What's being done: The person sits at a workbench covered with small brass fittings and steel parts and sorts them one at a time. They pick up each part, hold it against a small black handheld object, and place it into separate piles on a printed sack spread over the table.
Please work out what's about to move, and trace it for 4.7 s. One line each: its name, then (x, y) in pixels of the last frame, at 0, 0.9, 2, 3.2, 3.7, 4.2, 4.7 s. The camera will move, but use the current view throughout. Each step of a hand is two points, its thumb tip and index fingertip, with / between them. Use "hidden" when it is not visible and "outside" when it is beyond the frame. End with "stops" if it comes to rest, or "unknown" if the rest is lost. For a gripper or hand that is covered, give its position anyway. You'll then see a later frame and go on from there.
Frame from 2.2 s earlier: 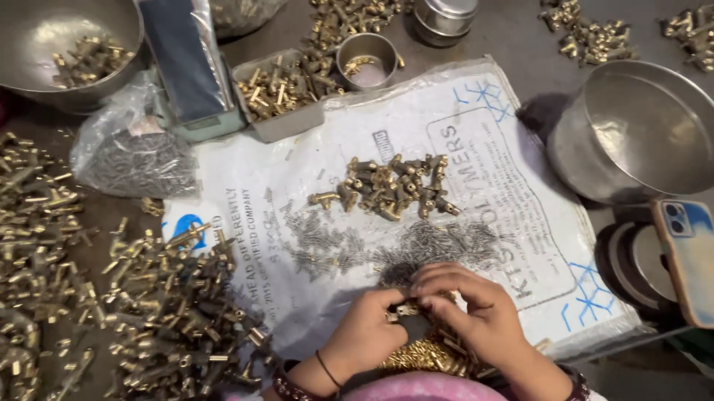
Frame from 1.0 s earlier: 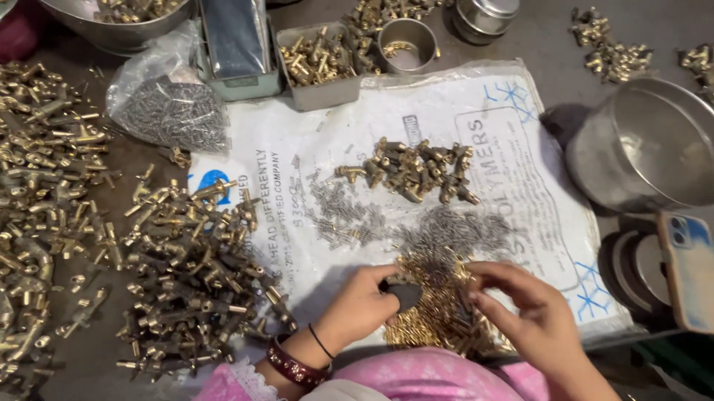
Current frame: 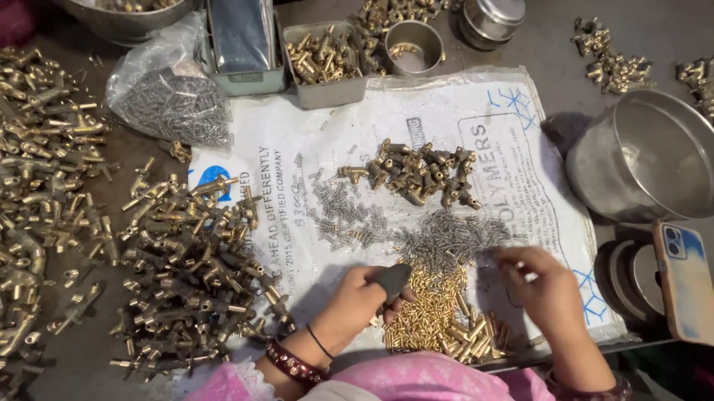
small black pad: (392, 280) (388, 266) (391, 278) (282, 162) (377, 247) (411, 295) (391, 267)
brass fitting: hidden hidden hidden (293, 136) (380, 224) (406, 275) (389, 252)
left hand: (392, 289)/(407, 295) (389, 271)/(407, 278) (391, 281)/(406, 290) (303, 155)/(304, 147) (381, 244)/(387, 219) (408, 304)/(423, 285) (382, 275)/(408, 261)
right hand: (504, 269)/(501, 255) (409, 298)/(407, 282) (406, 309)/(406, 299) (375, 165)/(365, 146) (407, 218)/(401, 207) (528, 255)/(522, 246) (470, 322)/(467, 299)

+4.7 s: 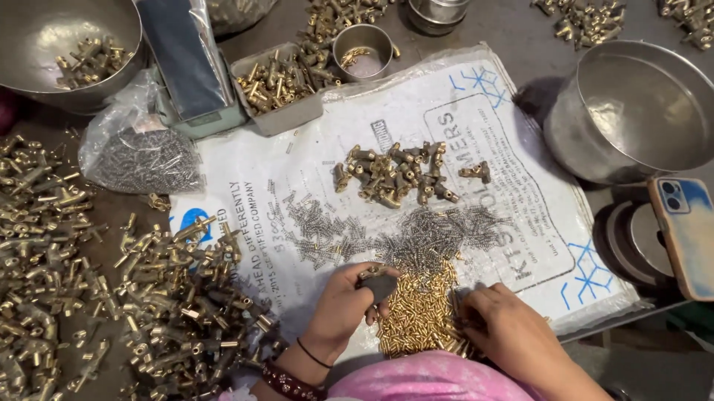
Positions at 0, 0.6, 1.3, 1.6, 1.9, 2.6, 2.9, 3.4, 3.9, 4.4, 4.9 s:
small black pad: (378, 286) (441, 331) (382, 279) (378, 270) (379, 273) (397, 285) (396, 294) (392, 287) (410, 314) (400, 298) (407, 307)
brass fitting: (374, 272) (438, 304) (387, 303) (388, 297) (387, 303) hidden hidden hidden hidden hidden hidden
T-shaped brass fitting: (476, 172) (476, 172) (476, 172) (476, 172) (476, 172) (474, 165) (450, 210) (386, 271) (408, 293) (399, 280) (403, 290)
left hand: (370, 296)/(395, 277) (431, 330)/(448, 315) (387, 279)/(403, 305) (383, 278)/(399, 302) (377, 287)/(393, 290) (398, 296)/(406, 307) (396, 294)/(406, 275) (381, 291)/(389, 276) (407, 319)/(413, 306) (401, 309)/(419, 293) (398, 316)/(419, 298)
right hand: (470, 331)/(465, 307) (455, 297)/(456, 289) (461, 265)/(458, 253) (423, 291)/(415, 278) (400, 305)/(397, 293) (474, 177)/(478, 158) (462, 209)/(464, 192) (459, 294)/(459, 273) (460, 281)/(452, 271) (498, 246)/(494, 239) (482, 275)/(477, 261)

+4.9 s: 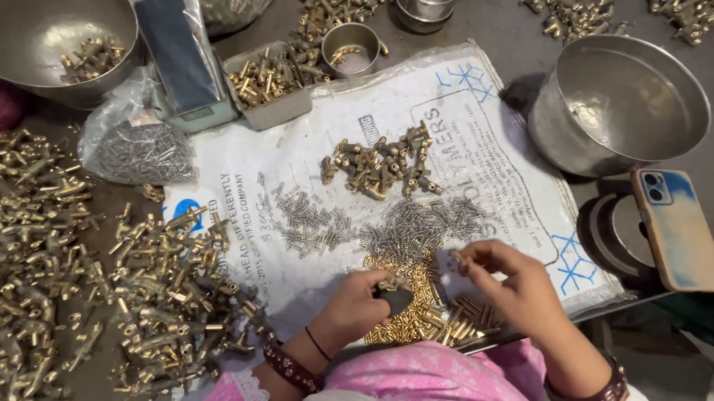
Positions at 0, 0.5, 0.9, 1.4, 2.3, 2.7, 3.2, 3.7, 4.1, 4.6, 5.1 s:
small black pad: (395, 300) (403, 314) (378, 276) (332, 249) (362, 267) (366, 269) (377, 290) (358, 273) (382, 305) (377, 281) (370, 289)
T-shaped brass fitting: (392, 283) (395, 295) (377, 304) (333, 279) (356, 310) hidden hidden hidden hidden hidden hidden
brass fitting: hidden hidden hidden hidden (427, 188) (434, 180) (354, 274) (339, 255) (363, 292) (371, 267) (361, 276)
left hand: (385, 307)/(407, 291) (405, 314)/(412, 303) (389, 281)/(398, 293) (333, 245)/(353, 261) (367, 261)/(389, 282) (371, 268)/(386, 268) (381, 277)/(381, 259) (354, 279)/(364, 260) (374, 304)/(387, 290) (370, 291)/(392, 271) (374, 289)/(387, 275)
right hand: (470, 270)/(465, 256) (415, 283)/(410, 278) (420, 255)/(415, 244) (371, 250)/(367, 240) (385, 296)/(388, 285) (448, 188)/(449, 175) (336, 219)/(328, 207) (330, 211)/(330, 197) (379, 291)/(381, 281) (488, 267)/(484, 255) (452, 279)/(455, 260)

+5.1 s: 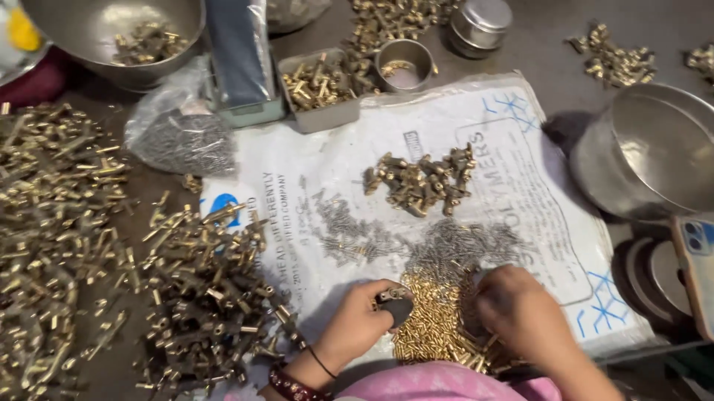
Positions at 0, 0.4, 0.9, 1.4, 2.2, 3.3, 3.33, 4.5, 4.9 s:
small black pad: (396, 309) (420, 329) (414, 326) (350, 270) (374, 270) (278, 217) (290, 227) hidden (370, 354)
brass fitting: (392, 295) (411, 314) (391, 316) (354, 312) (374, 311) hidden hidden hidden hidden
left hand: (400, 309)/(413, 296) (424, 328)/(432, 317) (421, 332)/(426, 322) (355, 266)/(377, 282) (375, 278)/(392, 282) (278, 217)/(254, 197) (292, 230)/(271, 204) (391, 360)/(403, 344) (378, 371)/(391, 350)
right hand: (479, 304)/(482, 284) (436, 298)/(426, 286) (427, 316)/(417, 291) (410, 291)/(401, 282) (400, 300)/(393, 286) (405, 237)/(407, 224) (400, 225)/(399, 211) (288, 285)/(261, 255) (286, 281)/(270, 269)

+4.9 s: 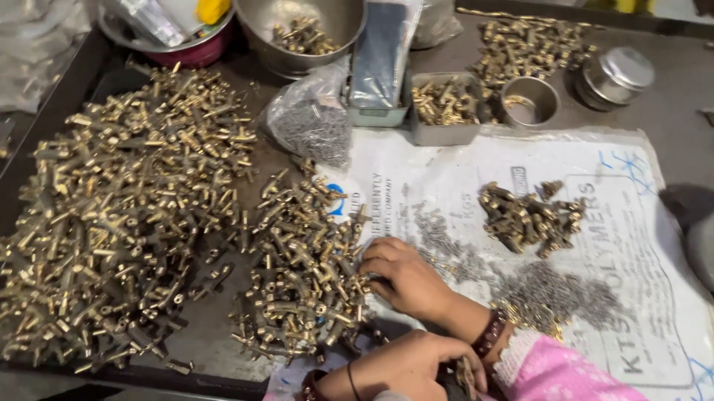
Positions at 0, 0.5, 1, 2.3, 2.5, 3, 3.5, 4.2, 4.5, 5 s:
small black pad: (452, 387) (470, 392) (453, 282) (502, 339) (504, 334) (512, 352) (478, 306) (501, 357) (501, 368) (473, 317)
brass fitting: (464, 372) (480, 369) (453, 266) (503, 319) (504, 316) (514, 331) (472, 291) (501, 337) (500, 344) (474, 341)
left hand: outside/(474, 389) outside/(491, 391) (451, 291)/(467, 267) (509, 339)/(515, 318) (496, 331)/(521, 316) (517, 353)/(524, 347) (480, 310)/(498, 294) (495, 365)/(507, 355) (495, 366)/(511, 362) (475, 323)/(486, 333)
right hand: (373, 289)/(362, 273) (526, 306)/(522, 287) (538, 330)/(567, 283) (617, 295)/(618, 287) (591, 295)/(594, 284) (553, 340)/(546, 327) (560, 383)/(559, 367) (529, 342)/(515, 327) (519, 342)/(515, 339) (561, 287)/(559, 274)

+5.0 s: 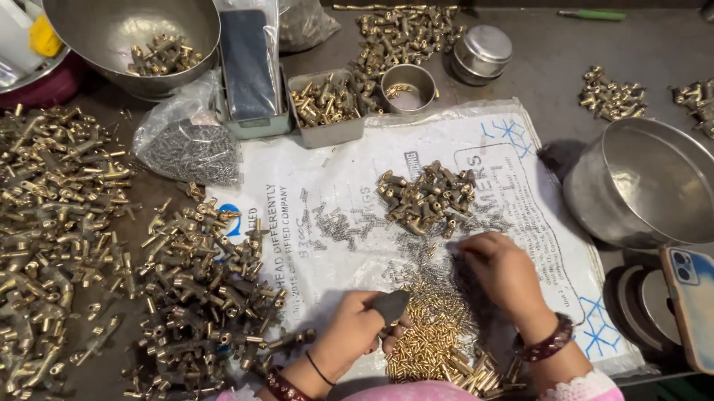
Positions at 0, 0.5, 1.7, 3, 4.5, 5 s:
small black pad: (389, 305) (374, 280) (382, 293) (403, 334) (408, 322) (386, 293)
brass fitting: (393, 329) (388, 312) (392, 318) hidden hidden hidden
left hand: (391, 310)/(404, 317) (379, 273)/(400, 317) (387, 282)/(400, 306) (403, 334)/(409, 318) (414, 318)/(425, 330) (389, 292)/(405, 309)
right hand: (467, 256)/(464, 243) (453, 257)/(451, 249) (458, 231)/(461, 217) (420, 318)/(413, 310) (429, 326)/(423, 283) (448, 248)/(443, 238)

